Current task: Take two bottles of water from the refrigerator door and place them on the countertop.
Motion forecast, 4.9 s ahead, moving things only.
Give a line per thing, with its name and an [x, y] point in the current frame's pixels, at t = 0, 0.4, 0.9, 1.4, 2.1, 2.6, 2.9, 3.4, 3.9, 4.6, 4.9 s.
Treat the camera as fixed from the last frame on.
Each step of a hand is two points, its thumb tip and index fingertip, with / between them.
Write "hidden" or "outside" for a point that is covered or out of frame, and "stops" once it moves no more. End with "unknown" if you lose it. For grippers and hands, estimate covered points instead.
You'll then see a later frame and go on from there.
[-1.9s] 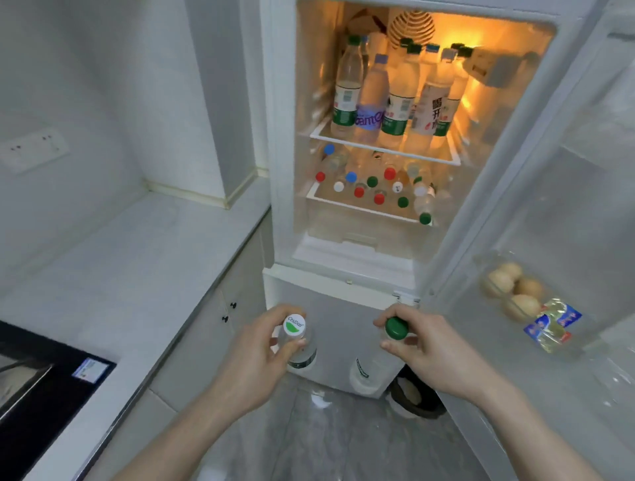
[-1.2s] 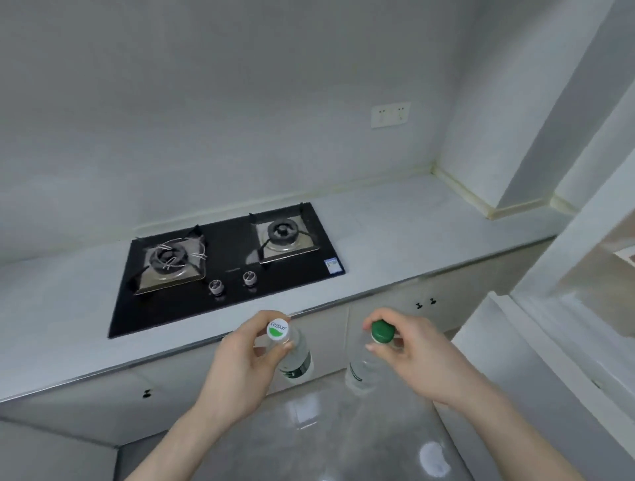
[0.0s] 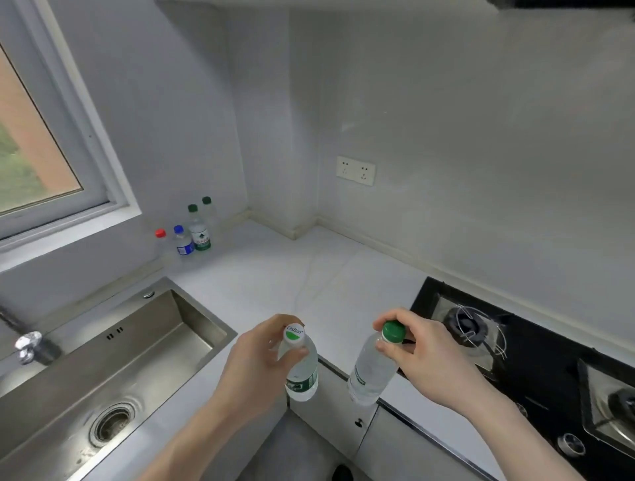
white-capped water bottle with dark green label: [299, 365] [267, 304] [241, 269] [218, 251] [224, 236] [229, 217] [227, 211] [223, 209] [223, 208] stops
clear green-capped water bottle: [375, 366] [328, 293] [300, 252] [272, 236] [262, 227] [260, 220] [258, 214] [248, 208] [238, 206] [234, 200] [231, 203]
left hand: [301, 348]/[303, 331] [270, 284]/[267, 271] [245, 251]/[237, 240] [223, 235]/[216, 226] [228, 219]/[222, 211] [227, 203]/[226, 197] [224, 196]/[224, 192] [218, 194]/[220, 191] [214, 191]/[217, 191] [206, 202]/[213, 190] [194, 221]/[199, 207]
right hand: [377, 346]/[376, 334] [328, 273]/[325, 265] [296, 237]/[293, 229] [268, 223]/[266, 214] [259, 214]/[257, 207] [257, 208]/[256, 202] [255, 204]/[254, 198] [245, 197]/[244, 192] [235, 193]/[235, 190] [236, 198]/[232, 189] [226, 211]/[225, 199]

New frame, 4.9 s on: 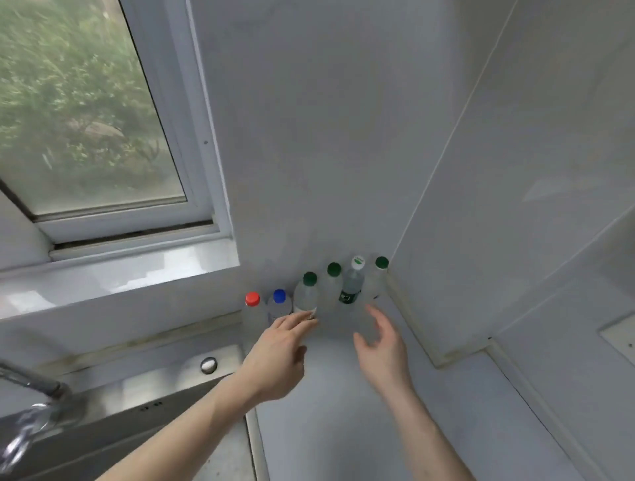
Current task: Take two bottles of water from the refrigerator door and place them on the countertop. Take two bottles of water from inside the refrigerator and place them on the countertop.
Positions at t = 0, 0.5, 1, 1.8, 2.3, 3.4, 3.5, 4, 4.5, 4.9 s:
left hand: [299, 345]/[317, 313] [249, 448]/[261, 406] outside unknown
right hand: [358, 337]/[365, 307] [327, 440]/[335, 393] outside unknown

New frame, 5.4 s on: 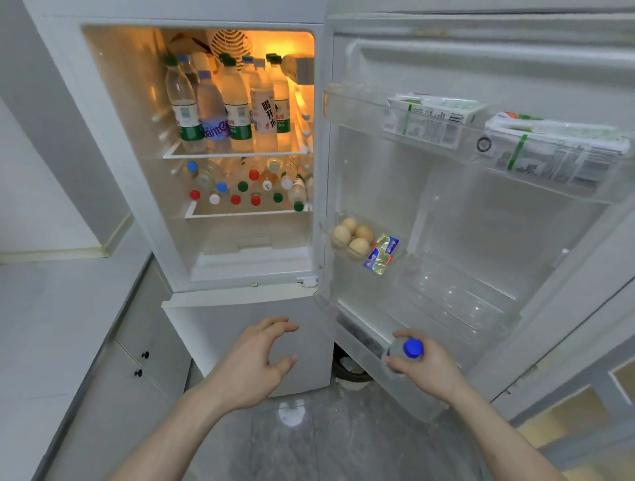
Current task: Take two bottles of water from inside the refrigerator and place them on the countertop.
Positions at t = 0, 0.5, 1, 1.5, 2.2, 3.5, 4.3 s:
small blue-capped water bottle with blue label: [401, 357] [326, 302] [263, 243] [240, 176] [232, 136] [44, 282] outside
green-capped water bottle with white and green label: [184, 105] [184, 105] [184, 105] [184, 105] [179, 103] outside outside
left hand: [295, 352]/[298, 321] [228, 314]/[233, 286] [157, 232]/[163, 206] [164, 147]/[160, 122] [191, 81]/[163, 72] outside outside
right hand: [387, 361]/[394, 340] [304, 303]/[311, 281] [226, 232]/[239, 212] [201, 158]/[215, 137] [208, 108]/[220, 90] outside outside

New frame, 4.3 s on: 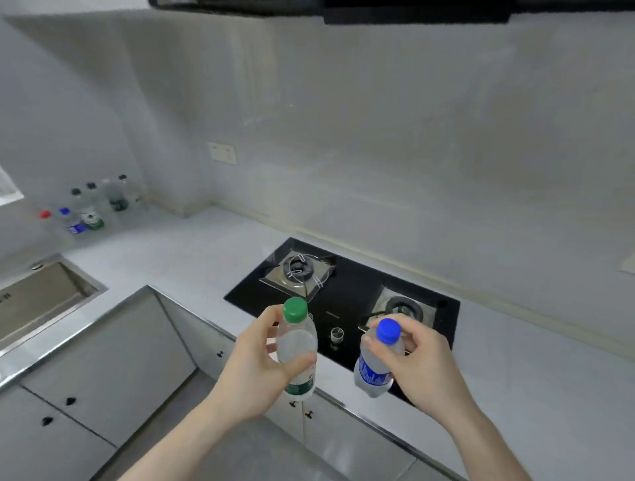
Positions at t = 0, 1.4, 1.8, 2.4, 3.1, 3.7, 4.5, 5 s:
small blue-capped water bottle with blue label: [379, 359] [135, 218] [119, 205] [105, 201] [86, 215] [79, 219] [64, 224] [60, 226]
green-capped water bottle with white and green label: [297, 349] [69, 240] [52, 231] [43, 224] [36, 228] [44, 227] [43, 226] [37, 229]
left hand: [314, 355]/[303, 316] [75, 231]/[57, 208] [60, 222]/[40, 207] [46, 216]/[30, 205] [39, 219]/[24, 212] [46, 217]/[35, 212] [38, 215]/[33, 207] [28, 215]/[24, 203]
right hand: [366, 338]/[370, 330] [121, 208]/[127, 206] [107, 196]/[111, 195] [97, 196]/[98, 192] [79, 213]/[78, 207] [72, 216]/[72, 213] [58, 219]/[60, 216] [61, 218]/[64, 210]

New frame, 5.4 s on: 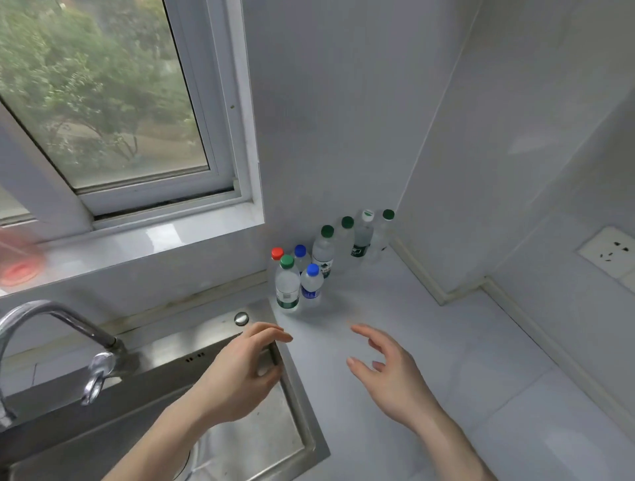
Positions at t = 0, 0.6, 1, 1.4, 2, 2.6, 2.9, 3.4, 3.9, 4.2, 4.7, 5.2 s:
left hand: [279, 364]/[293, 340] [377, 465]/[399, 433] outside unknown
right hand: [351, 358]/[351, 327] outside/[476, 456] outside unknown

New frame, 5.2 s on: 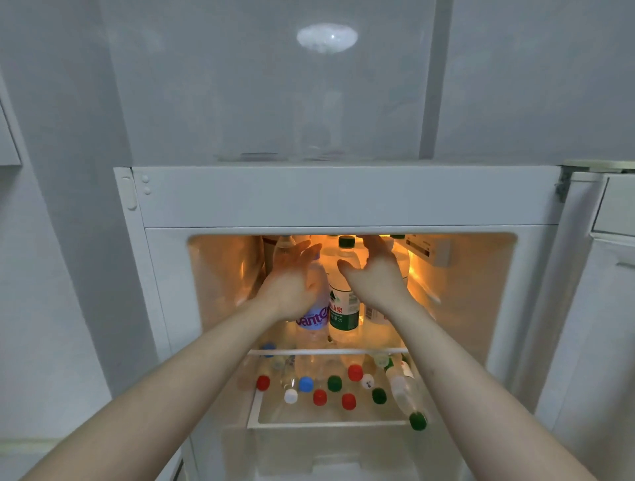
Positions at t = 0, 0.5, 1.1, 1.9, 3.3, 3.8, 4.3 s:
purple-capped Ganten water bottle: [315, 299] [310, 298] [312, 307] outside hidden hidden hidden
green-capped water bottle with white and green label: [344, 290] [341, 295] [342, 305] outside hidden hidden hidden
left hand: [315, 282]/[314, 249] [318, 270]/[318, 254] [321, 291]/[315, 275] outside unknown
right hand: [344, 260]/[350, 232] [329, 268]/[342, 241] [334, 276]/[339, 279] outside unknown

